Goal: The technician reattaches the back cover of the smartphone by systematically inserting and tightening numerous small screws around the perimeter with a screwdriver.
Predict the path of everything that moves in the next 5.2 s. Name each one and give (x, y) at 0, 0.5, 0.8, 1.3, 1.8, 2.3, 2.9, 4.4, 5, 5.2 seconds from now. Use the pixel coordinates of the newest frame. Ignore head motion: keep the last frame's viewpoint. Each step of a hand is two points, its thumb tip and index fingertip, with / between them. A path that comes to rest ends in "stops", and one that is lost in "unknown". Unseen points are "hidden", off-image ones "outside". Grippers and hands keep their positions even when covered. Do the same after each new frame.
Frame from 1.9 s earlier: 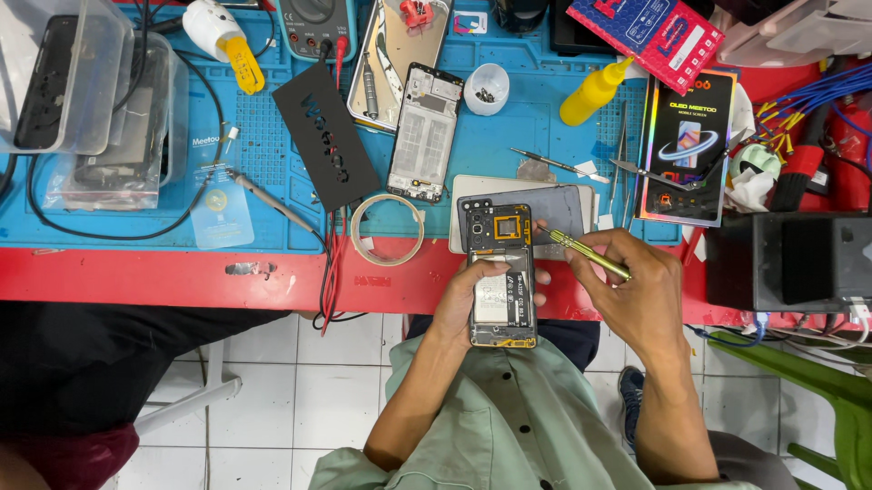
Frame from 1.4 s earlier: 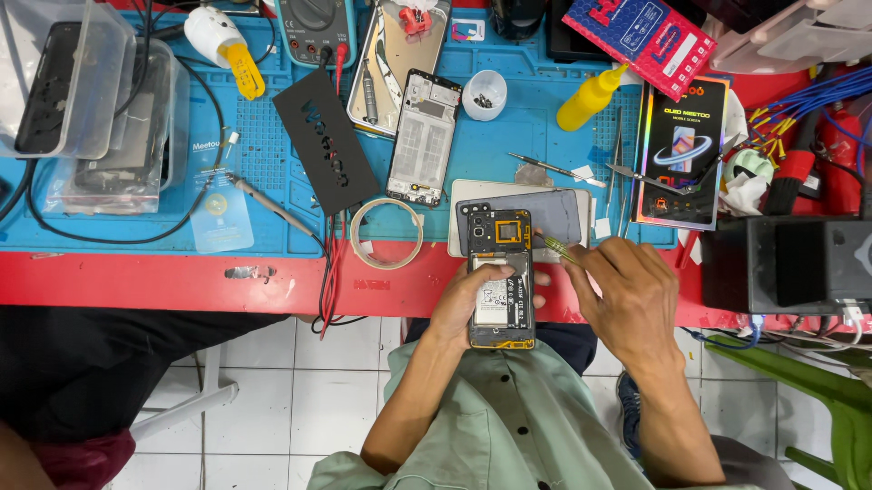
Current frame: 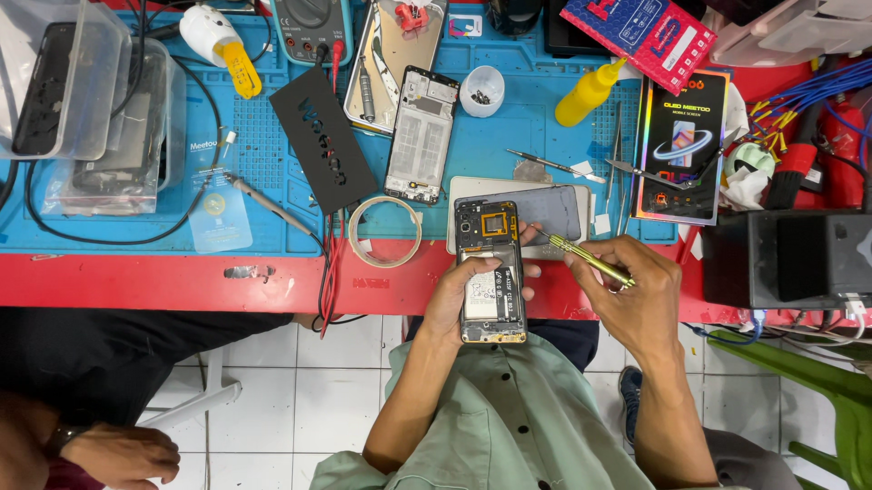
yellow-green precision screwdriver: (587, 257) (594, 251) (589, 253) (592, 256) (590, 256) (589, 258) (604, 272) (553, 264) stops
left hand: (500, 265)/(526, 227) (496, 262)/(525, 224) (493, 262)/(526, 220) (496, 266)/(528, 223) (499, 264)/(529, 225) (500, 265)/(529, 226) (507, 273)/(523, 228) (516, 268)/(536, 256) (517, 277)/(537, 276) (515, 279)/(538, 249)
right hand: (570, 255)/(577, 249) (578, 248)/(580, 245) (576, 245)/(579, 249) (577, 247)/(581, 251) (574, 249)/(578, 254) (575, 253)/(575, 259) (588, 271)/(592, 263) (537, 259)/(542, 257) (533, 265)/(558, 261) (540, 287)/(550, 242)

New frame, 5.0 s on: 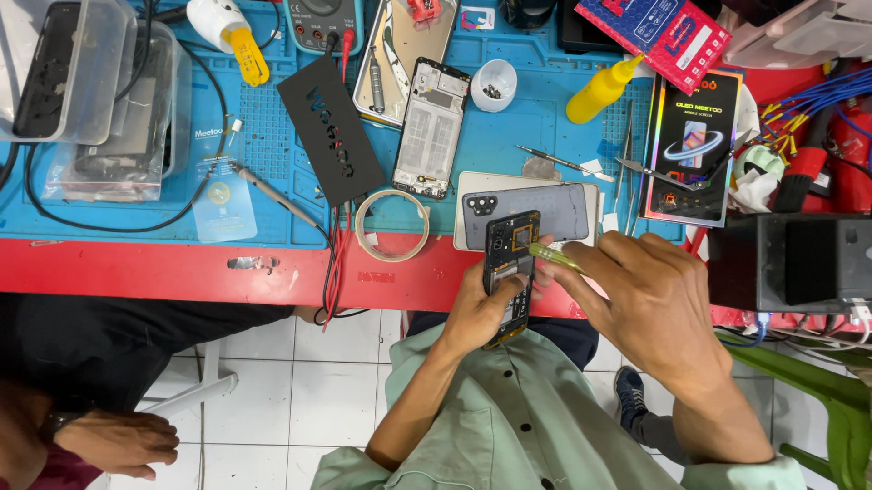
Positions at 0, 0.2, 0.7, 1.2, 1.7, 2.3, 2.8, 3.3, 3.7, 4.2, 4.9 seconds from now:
opened smartphone with exposed battery: (510, 278) (508, 279) (507, 280) (508, 282) (507, 279) (506, 281) (507, 281) (461, 278) (462, 278) (468, 281) (492, 269)
yellow-green precision screwdriver: (561, 261) (563, 262) (541, 251) (554, 256) (552, 256) (548, 254) (552, 252) (574, 234) (576, 238) (581, 234) (587, 245)
left hand: (525, 275)/(545, 274) (523, 277)/(546, 248) (521, 278)/(535, 274) (523, 280)/(535, 269) (522, 279)/(535, 269) (527, 287)/(546, 275) (532, 288)/(541, 280) (479, 269)/(492, 246) (478, 268)/(492, 244) (482, 278)/(497, 245) (495, 263)/(523, 213)
right hand: (544, 263)/(570, 260) (550, 286)/(561, 240) (545, 249)/(599, 283) (548, 249)/(593, 280) (544, 267)/(566, 255) (540, 259)/(565, 266) (544, 265)/(559, 245) (566, 244)/(573, 236) (567, 248)/(573, 238) (574, 243)/(578, 234) (572, 249)/(579, 235)

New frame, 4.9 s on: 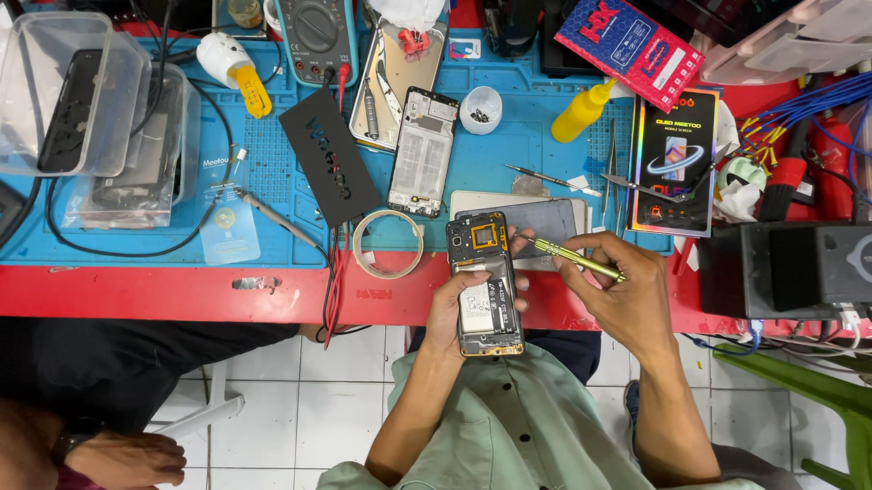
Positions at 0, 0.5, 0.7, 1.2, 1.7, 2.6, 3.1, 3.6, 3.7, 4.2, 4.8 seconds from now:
opened smartphone with exposed battery: (485, 283) (487, 284) (493, 288) (498, 292) (503, 295) (509, 295) stops
yellow-green precision screwdriver: (575, 257) (580, 259) (579, 263) (582, 269) (573, 287) (561, 280) (561, 280) (557, 276) stops
left hand: (487, 277)/(514, 228) (491, 279)/(517, 229) (499, 281)/(530, 256) (510, 287)/(532, 266) (523, 291)/(544, 267) (525, 290)/(544, 272) (527, 291)/(545, 279) (521, 297)/(537, 273) (522, 296)/(535, 290) (522, 296)/(530, 291) (531, 306)/(542, 303)
right hand: (560, 261)/(566, 248) (562, 265)/(567, 252) (565, 265)/(569, 255) (572, 269)/(575, 267) (557, 284)/(556, 277) (546, 279)/(552, 272) (551, 275)/(564, 285) (540, 297)/(559, 242) (551, 278)/(563, 275) (546, 287)/(560, 265) (542, 274)/(565, 285)

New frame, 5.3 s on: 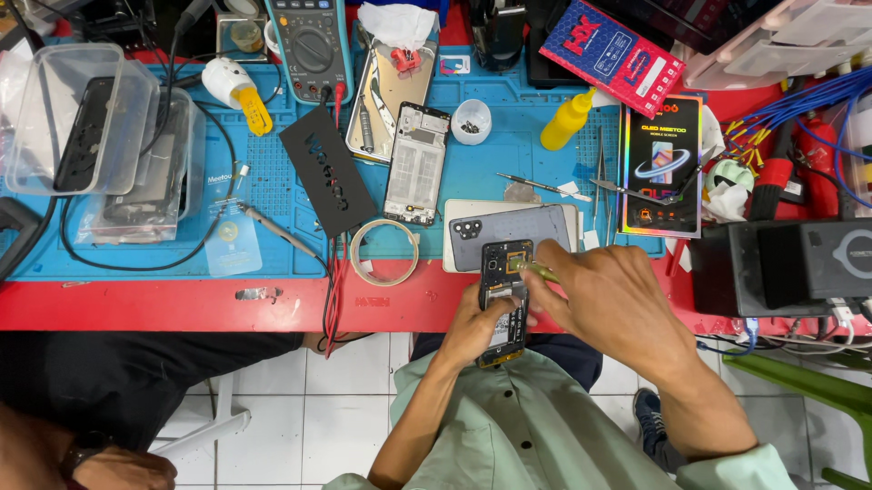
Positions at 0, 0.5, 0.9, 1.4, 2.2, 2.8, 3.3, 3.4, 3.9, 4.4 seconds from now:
opened smartphone with exposed battery: (505, 302) (503, 300) (501, 302) (450, 302) (460, 301) (485, 301) (487, 304) (486, 304) (476, 282) (462, 256)
yellow-green precision screwdriver: (544, 272) (540, 269) (534, 270) (574, 258) (572, 261) (561, 292) (579, 296) (577, 295) (570, 304) (576, 317)
left hand: (525, 312)/(536, 307) (526, 307)/(536, 307) (525, 309)/(534, 305) (463, 293)/(474, 268) (473, 293)/(488, 269) (499, 299)/(519, 273) (504, 311)/(525, 277) (505, 309)/(525, 276) (479, 270)/(508, 245) (459, 240)/(476, 204)
right hand: (532, 275)/(556, 276) (532, 276)/(546, 264) (529, 277)/(549, 283) (567, 268)/(569, 259) (561, 268)/(562, 257) (542, 299)/(544, 281) (555, 296)/(561, 281) (553, 296)/(560, 280) (545, 307)/(555, 292) (552, 317)/(561, 302)

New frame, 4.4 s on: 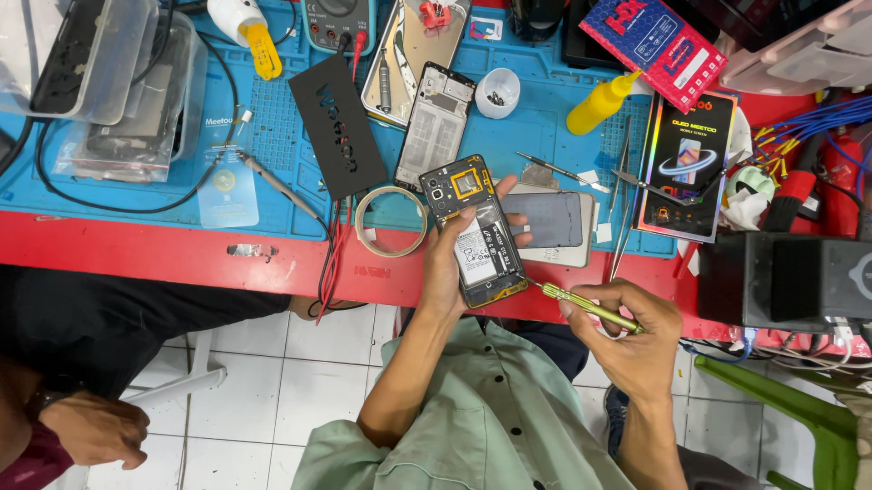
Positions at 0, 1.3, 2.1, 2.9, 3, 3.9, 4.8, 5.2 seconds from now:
opened smartphone with exposed battery: (474, 231) (473, 233) (472, 235) (461, 222) (459, 221) (453, 222) (440, 226) (436, 232)
yellow-green precision screwdriver: (587, 306) (588, 301) (585, 303) (549, 274) (547, 274) (539, 269) (559, 266) (549, 251)
left hand: (475, 215)/(495, 179) (475, 218)/(489, 177) (479, 218)/(489, 181) (476, 207)/(488, 185) (475, 207)/(487, 185) (468, 210)/(484, 188) (451, 211)/(463, 189) (444, 217)/(457, 193)
right hand: (562, 304)/(574, 290) (565, 300)/(575, 289) (566, 302)/(572, 292) (533, 275)/(557, 266) (541, 279)/(553, 271) (526, 271)/(552, 279) (550, 268)/(563, 270) (540, 254)/(549, 252)

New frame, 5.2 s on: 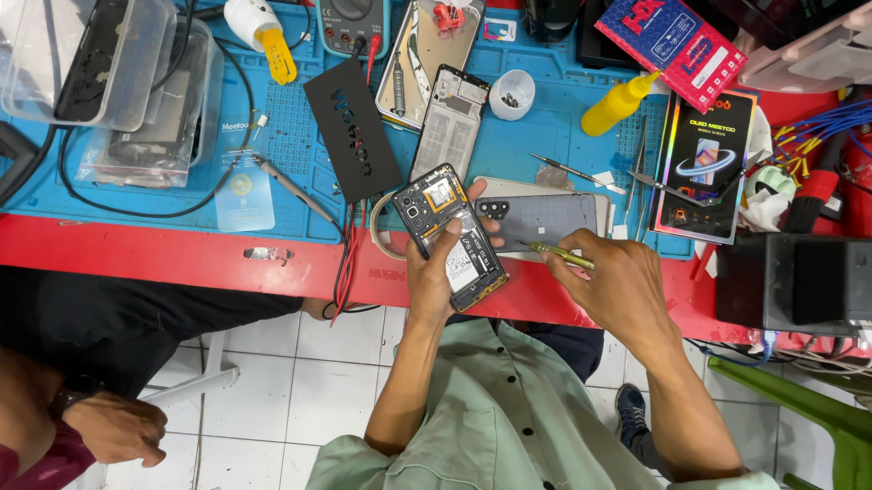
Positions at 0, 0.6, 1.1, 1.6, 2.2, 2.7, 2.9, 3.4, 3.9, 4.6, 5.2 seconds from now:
opened smartphone with exposed battery: (451, 237) (449, 231) (457, 219) (458, 219) (457, 219) (454, 221) (460, 219) (455, 216) (458, 217) stops
yellow-green precision screwdriver: (564, 255) (586, 266) (590, 286) (590, 284) (591, 287) (587, 289) (579, 286) (568, 277) (568, 277) (570, 276) (576, 276)
left hand: (460, 222)/(472, 198) (454, 214)/(460, 184) (459, 201)/(467, 168) (460, 200)/(466, 166) (459, 200)/(465, 166) (460, 206)/(467, 177) (473, 208)/(478, 178) (469, 206)/(477, 178) (477, 209)/(488, 182) (480, 211)/(491, 182) (482, 209)/(494, 174)
right hand: (555, 258)/(563, 256) (568, 271)/(574, 262) (570, 290)/(578, 280) (566, 288)/(575, 278) (571, 290)/(579, 281) (569, 287)/(573, 283) (570, 286)/(578, 290) (560, 277)/(564, 280) (562, 275)/(582, 292) (567, 272)/(587, 292) (565, 270)/(610, 299)

